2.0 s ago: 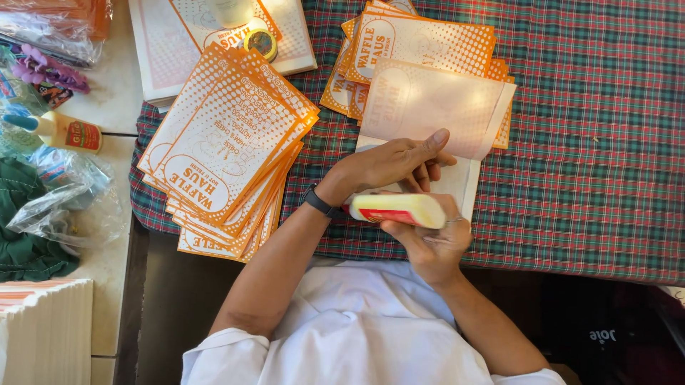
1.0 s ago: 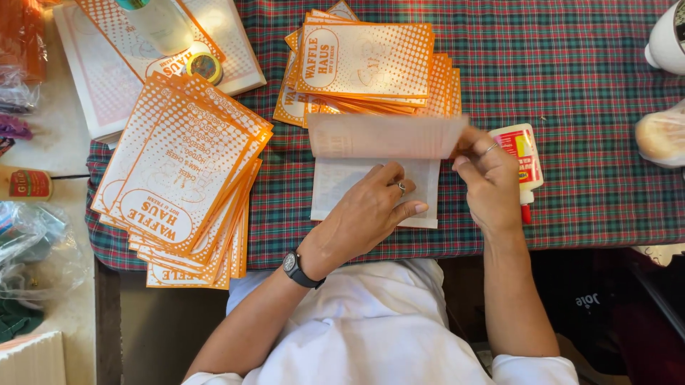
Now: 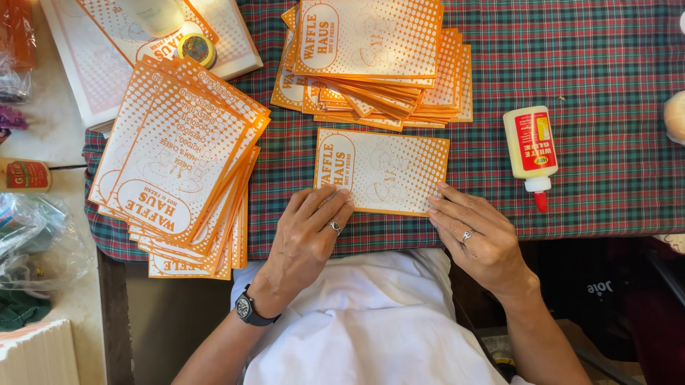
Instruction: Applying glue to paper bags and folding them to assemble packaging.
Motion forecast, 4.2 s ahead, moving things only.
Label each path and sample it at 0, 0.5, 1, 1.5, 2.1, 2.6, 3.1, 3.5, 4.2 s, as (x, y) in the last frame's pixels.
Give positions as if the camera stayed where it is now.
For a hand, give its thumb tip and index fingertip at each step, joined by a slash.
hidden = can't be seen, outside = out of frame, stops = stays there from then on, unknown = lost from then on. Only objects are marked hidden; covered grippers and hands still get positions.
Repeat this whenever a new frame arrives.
orange and white Waffle Haus paper bag: (382, 172) (383, 173) (384, 173) (383, 174) (380, 170) (380, 175) (382, 174) (291, 169) (193, 133)
orange and white Waffle Haus paper bag: (368, 37) (368, 37) (368, 37) (368, 37) (368, 37) (368, 37) (365, 39) (385, 148) (380, 185)
left hand: (340, 209)/(352, 201) (341, 207)/(351, 200) (341, 209)/(350, 203) (342, 209)/(347, 205) (440, 180)/(439, 149) (318, 161)/(314, 131) (398, 256)/(381, 172) (210, 200)/(206, 173) (388, 231)/(391, 188)
right hand: (435, 213)/(427, 215) (432, 211)/(426, 215) (428, 211)/(424, 216) (432, 205)/(427, 195) (443, 213)/(434, 151) (432, 218)/(432, 151) (396, 102)/(398, 56) (413, 183)/(398, 171) (463, 207)/(449, 182)

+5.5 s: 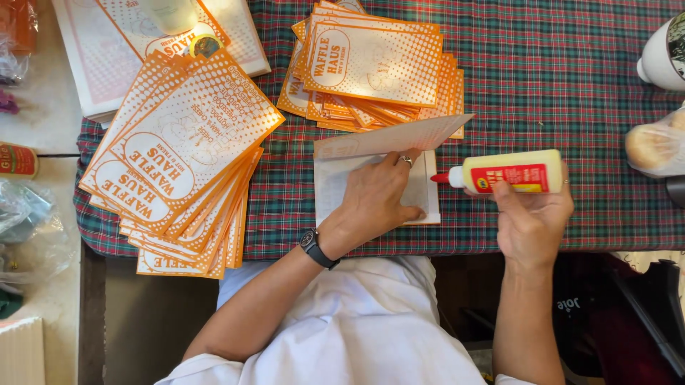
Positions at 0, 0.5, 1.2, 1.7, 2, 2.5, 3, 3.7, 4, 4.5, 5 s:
white glue bottle with red label and nozzle: (510, 173) (495, 151) (488, 214) (384, 225) (437, 217) (513, 183) (506, 187) stops
orange and white Waffle Haus paper bag: (380, 169) (380, 172) (378, 169) (379, 166) (376, 169) (374, 189) stops
left hand: (421, 216)/(417, 152) (421, 216)/(418, 152) (418, 204)/(415, 154) (413, 161)/(415, 172) (416, 166)/(406, 182) (351, 241)/(361, 244) (345, 221)/(346, 212) (339, 223)/(344, 214) (339, 227)/(344, 218) (340, 239)/(341, 221) (415, 188)/(410, 167)
right hand: (497, 184)/(518, 164) (482, 156)/(506, 145) (477, 222)/(499, 211) (372, 238)/(392, 217) (433, 228)/(461, 201) (514, 179)/(530, 170) (422, 218)/(413, 216) (420, 217)/(413, 213) (420, 216)/(414, 212) (421, 215)/(419, 161) (424, 219)/(421, 159)

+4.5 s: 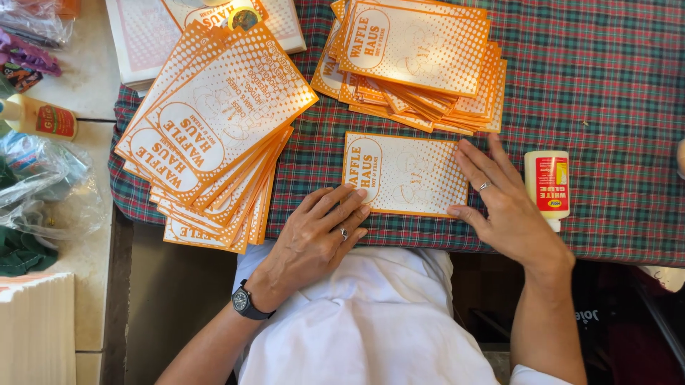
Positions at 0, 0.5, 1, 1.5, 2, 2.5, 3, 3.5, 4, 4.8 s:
white glue bottle with red label and nozzle: (548, 186) (548, 186) (548, 186) (548, 186) (550, 182) (591, 187) (539, 176) (538, 157) (547, 215) (493, 214)
orange and white Waffle Haus paper bag: (406, 175) (401, 174) (403, 176) (389, 192) (205, 101) stops
orange and white Waffle Haus paper bag: (413, 47) (413, 47) (413, 47) (410, 62) (401, 172) (412, 169) (417, 168) (410, 158) (408, 171) (405, 154)
left hand: (365, 227)/(368, 208) (445, 180)/(442, 158) (339, 158)/(333, 125) (303, 176)/(317, 183) (346, 158)/(357, 131) (395, 188)/(404, 188) (430, 204)/(435, 208) (437, 205)/(435, 171) (437, 233)/(434, 173) (425, 185)/(437, 165)
right hand: (449, 208)/(454, 152) (452, 214)/(455, 151) (451, 206)/(457, 150) (446, 107)/(423, 85) (528, 186)/(555, 161) (585, 189)/(604, 172) (528, 181)/(561, 174) (528, 162)/(557, 162) (541, 223)/(570, 209) (485, 222)/(515, 215)

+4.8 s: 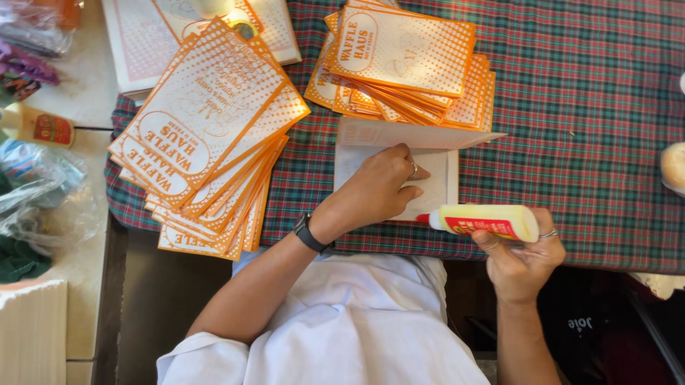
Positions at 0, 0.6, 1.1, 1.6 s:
white glue bottle with red label and nozzle: (484, 221) (418, 212) (542, 178) (551, 177)
orange and white Waffle Haus paper bag: (398, 163) (402, 147) (399, 148) (404, 168)
left hand: (418, 193)/(429, 173) (435, 144)/(425, 177) (438, 197)/(423, 196) (444, 211)/(423, 206)
right hand: (477, 229)/(505, 222) (422, 225)/(446, 202) (546, 167)/(572, 145) (480, 159)/(486, 120)

